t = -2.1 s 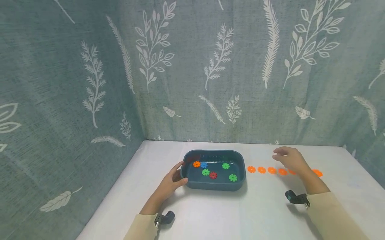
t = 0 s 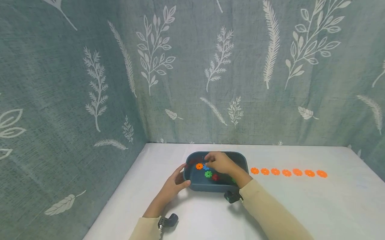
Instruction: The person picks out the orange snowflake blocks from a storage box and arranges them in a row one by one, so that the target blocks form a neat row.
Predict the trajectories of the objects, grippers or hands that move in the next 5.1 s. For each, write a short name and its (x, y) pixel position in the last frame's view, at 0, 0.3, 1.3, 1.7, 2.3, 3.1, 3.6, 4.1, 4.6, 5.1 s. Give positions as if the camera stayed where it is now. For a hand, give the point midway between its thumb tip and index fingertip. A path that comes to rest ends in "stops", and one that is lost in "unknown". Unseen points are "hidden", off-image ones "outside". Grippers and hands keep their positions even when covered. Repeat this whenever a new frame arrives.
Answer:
orange snowflake block: (199, 166) (199, 166) (199, 167) (202, 175) (202, 175) (212, 171) (224, 163) (240, 162) (257, 163) (274, 164)
right hand: (200, 162) (196, 165) (195, 172) (197, 174) (198, 174) (207, 169) (220, 162) (235, 160) (252, 162) (268, 163)

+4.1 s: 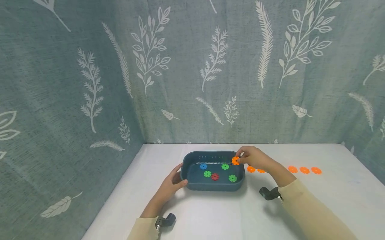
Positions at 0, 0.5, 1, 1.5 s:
orange snowflake block: (236, 161) (253, 161) (269, 162) (285, 164)
right hand: (231, 159) (248, 160) (263, 161) (280, 163)

